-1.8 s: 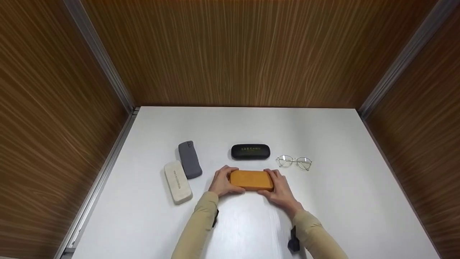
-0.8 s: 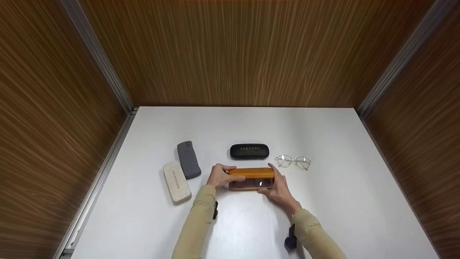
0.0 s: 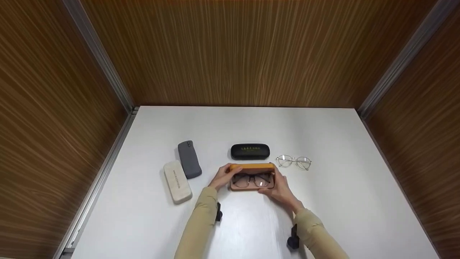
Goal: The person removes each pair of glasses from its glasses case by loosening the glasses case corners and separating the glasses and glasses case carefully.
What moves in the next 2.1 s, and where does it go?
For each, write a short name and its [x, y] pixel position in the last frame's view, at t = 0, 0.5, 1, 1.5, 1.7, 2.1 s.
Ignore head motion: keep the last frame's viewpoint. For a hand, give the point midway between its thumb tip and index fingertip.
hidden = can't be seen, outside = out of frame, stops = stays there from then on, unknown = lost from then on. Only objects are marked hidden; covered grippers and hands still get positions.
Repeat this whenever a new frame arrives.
right hand: [266, 175] [268, 175] [274, 181] [270, 190] [263, 188] [257, 182]

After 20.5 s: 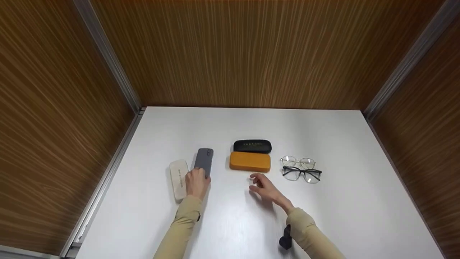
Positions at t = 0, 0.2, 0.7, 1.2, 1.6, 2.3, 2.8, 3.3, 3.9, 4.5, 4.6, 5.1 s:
gray glasses case: [203, 165] [205, 166] [207, 173] [211, 180] [216, 184] [243, 186] [251, 185] stops
left hand: [210, 174] [210, 177] [207, 183] [203, 183] [211, 182] [236, 182] [243, 182] stops
right hand: [254, 180] [255, 181] [258, 182] [258, 182] [253, 185] [260, 185] [267, 184] stops

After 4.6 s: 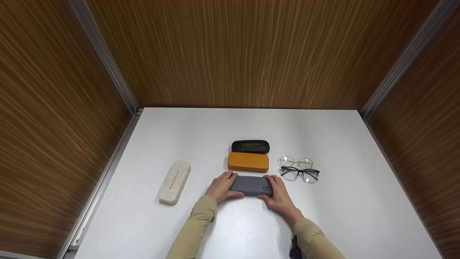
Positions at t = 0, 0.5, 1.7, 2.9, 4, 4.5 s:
left hand: [245, 183] [244, 181] [245, 174] [239, 169] stops

